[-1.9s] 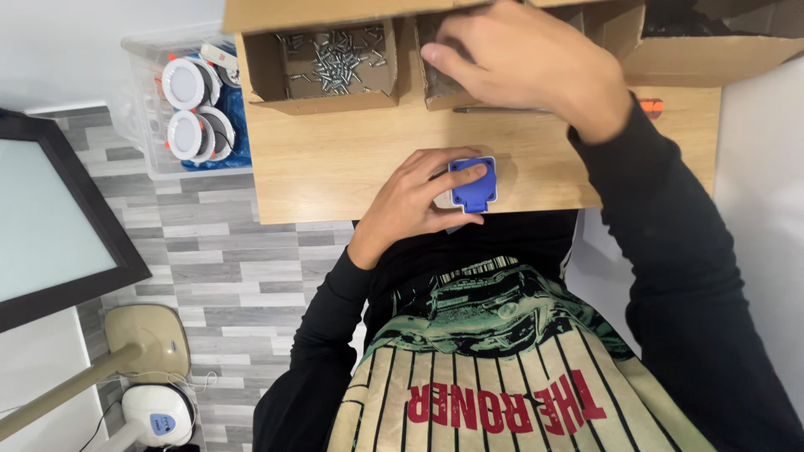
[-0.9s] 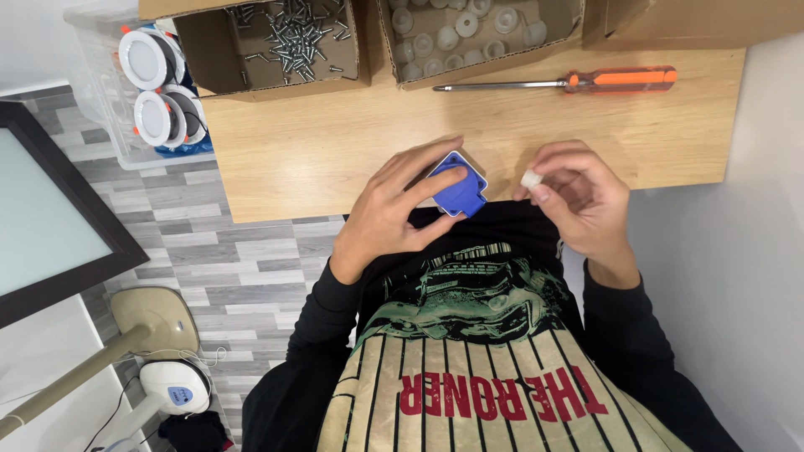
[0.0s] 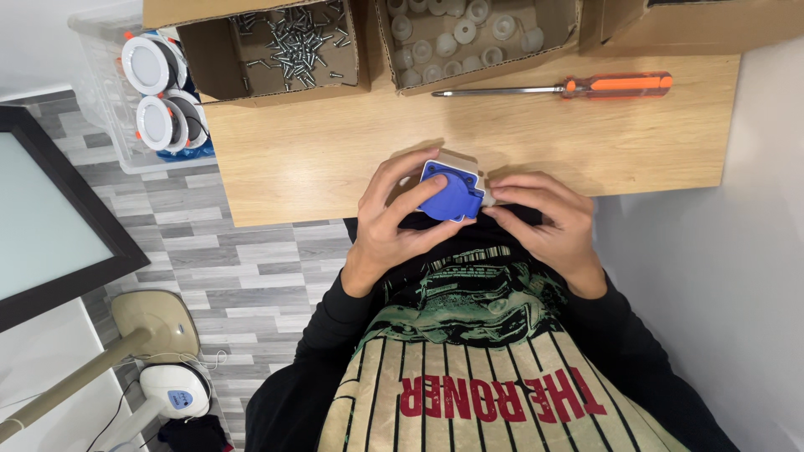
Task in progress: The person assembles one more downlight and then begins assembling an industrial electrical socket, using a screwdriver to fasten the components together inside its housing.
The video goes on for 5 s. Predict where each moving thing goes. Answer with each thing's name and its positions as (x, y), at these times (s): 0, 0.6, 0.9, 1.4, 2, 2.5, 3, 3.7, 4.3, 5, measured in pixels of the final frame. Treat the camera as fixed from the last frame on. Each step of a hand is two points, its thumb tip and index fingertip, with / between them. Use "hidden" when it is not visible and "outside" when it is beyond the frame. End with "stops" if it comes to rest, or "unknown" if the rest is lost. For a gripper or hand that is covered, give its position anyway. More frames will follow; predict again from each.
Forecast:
blue and white industrial socket: (451, 190) (460, 200) (474, 204) (460, 211) (465, 192) (455, 189) (454, 187) (453, 187) (454, 187) (445, 195)
orange-handled screwdriver: (555, 89) (555, 89) (555, 89) (555, 89) (555, 89) (564, 104) (575, 94) (352, 37) (373, 38) (602, 86)
left hand: (474, 208)/(451, 176) (481, 221)/(456, 189) (487, 224)/(474, 217) (478, 237)/(449, 209) (486, 219)/(455, 187) (482, 213)/(449, 173) (483, 211)/(450, 170) (481, 209)/(449, 169) (481, 210)/(449, 168) (353, 174)/(345, 135)
right hand: (481, 202)/(489, 191) (491, 204)/(499, 189) (524, 192)/(509, 183) (507, 225)/(512, 190) (543, 159)/(548, 145) (613, 117)/(639, 91) (710, 144)/(667, 78) (372, 53)/(375, 16) (420, 48)/(443, 4) (768, 112)/(698, 58)

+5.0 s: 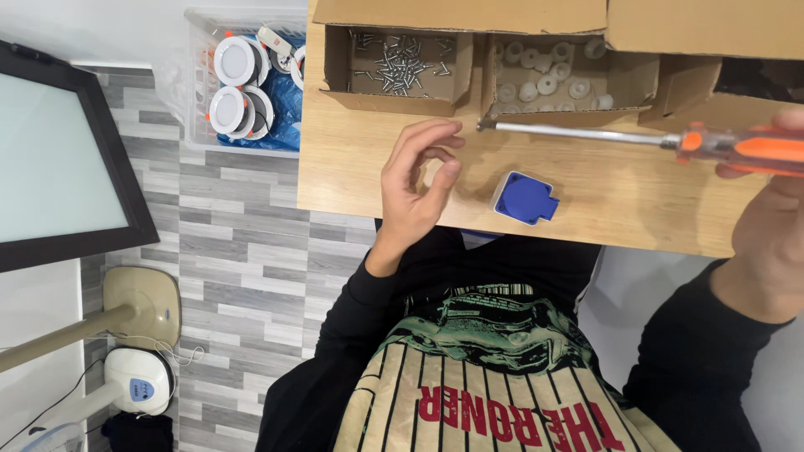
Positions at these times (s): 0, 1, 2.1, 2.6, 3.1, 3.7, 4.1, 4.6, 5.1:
orange-handled screwdriver: (672, 141) (660, 177) (684, 168) (684, 173) (727, 165) (705, 146) (677, 152) (672, 153) (676, 169)
small metal screw: (481, 126) (473, 168) (492, 179) (507, 190) (549, 191) (587, 177) (597, 175) (593, 176) (590, 177)
left hand: (457, 163)/(457, 131) (483, 172)/(482, 161) (495, 185)/(491, 179) (510, 202)/(507, 197) (556, 239)/(541, 172) (558, 230)/(545, 174) stops
right hand: outside/(757, 133) outside/(738, 155) outside/(783, 135) outside/(767, 135) outside (747, 151)/outside (675, 180)/(686, 74) (560, 193)/(650, 101) (673, 176)/(640, 121)

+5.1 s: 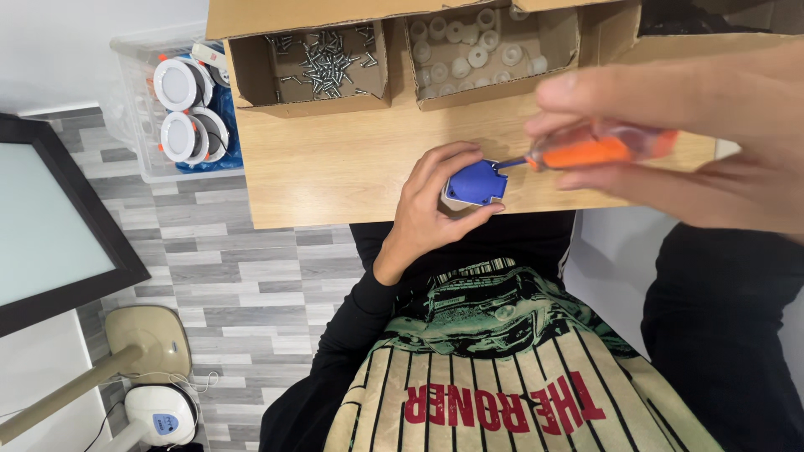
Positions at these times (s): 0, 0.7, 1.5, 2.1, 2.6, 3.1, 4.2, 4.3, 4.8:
orange-handled screwdriver: (559, 152) (551, 135) (557, 146) (553, 158) (552, 176) (547, 167) (569, 183) (572, 186) (544, 190)
right hand: (578, 151)/(530, 99) (600, 140)/(520, 64) (560, 178)/(542, 89) (503, 175)/(548, 92) (601, 188)/(525, 133) (468, 187)/(539, 120) (481, 166)/(510, 115) (573, 186)/(542, 146) (537, 179)/(502, 147)

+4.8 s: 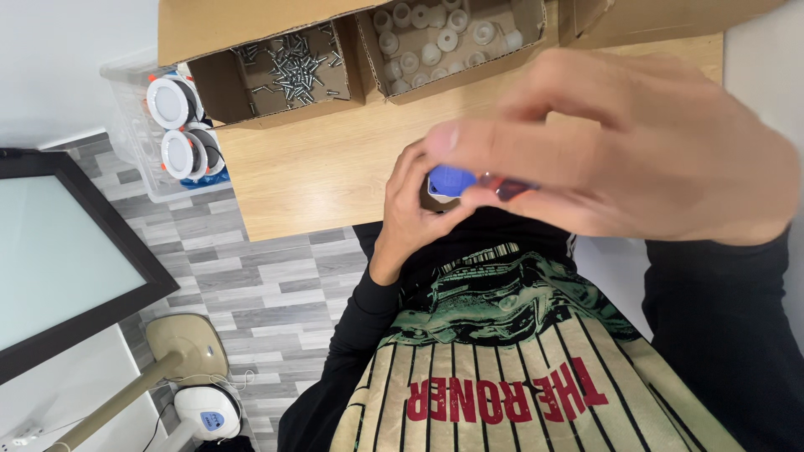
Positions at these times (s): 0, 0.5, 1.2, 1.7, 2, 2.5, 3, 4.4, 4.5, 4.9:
orange-handled screwdriver: (500, 186) (490, 177) (579, 135) (396, 64) (332, 52) (335, 42) (474, 91) (602, 167) (602, 169) (618, 172)
small metal screw: hidden hidden hidden hidden hidden (263, 56) (293, 93) (422, 186) (421, 190) (435, 206)
left hand: (478, 198)/(446, 155) (484, 207)/(449, 150) (482, 207)/(441, 153) (482, 204)/(441, 152) (483, 205)/(443, 154) (483, 205)/(443, 155) (412, 194)/(384, 144) (422, 195)/(414, 185) (423, 197)/(416, 187) (429, 212)/(424, 206)
right hand: (496, 173)/(447, 147) (514, 167)/(456, 151) (585, 126)/(581, 109) (429, 68)/(425, 35) (356, 75)/(365, 39) (356, 62)/(369, 26) (561, 94)/(635, 68) (708, 174)/(755, 135) (707, 175)/(738, 134) (735, 171)/(702, 149)

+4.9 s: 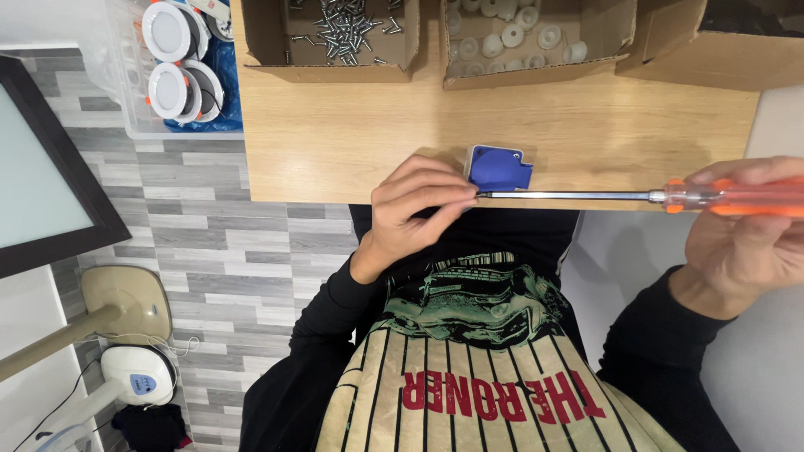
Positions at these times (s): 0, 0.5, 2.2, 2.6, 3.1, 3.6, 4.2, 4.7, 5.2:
orange-handled screwdriver: (658, 196) (712, 210) (615, 191) (610, 209) (619, 209) (611, 212) (627, 205) (620, 207) (621, 209)
small metal screw: (477, 195) (519, 215) (534, 180) (535, 179) (539, 180) (541, 180) stops
left hand: (476, 199)/(474, 192) (510, 209)/(523, 164) (511, 207)/(520, 152) stops
right hand: (776, 213)/(743, 188) outside/(769, 180) (681, 96)/(701, 25) (654, 206)/(597, 166) (606, 222)/(699, 121) (611, 232)/(603, 181) (642, 239)/(689, 198) (586, 231)/(666, 202) (635, 243)/(649, 212)

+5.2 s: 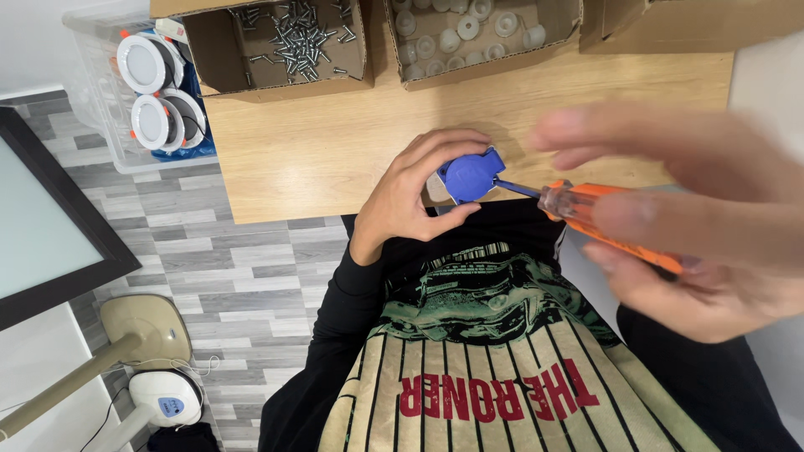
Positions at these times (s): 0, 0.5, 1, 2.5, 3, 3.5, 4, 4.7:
orange-handled screwdriver: (572, 205) (566, 204) (555, 214) (557, 249) (539, 210) (571, 265) (545, 226) (552, 218)
right hand: (594, 237)/(594, 208) (517, 214)/(581, 180) (553, 262)/(554, 195) (569, 270)/(513, 242) (500, 253)/(588, 243) (567, 329)/(498, 231) (551, 269)/(503, 224) (578, 215)/(536, 220)

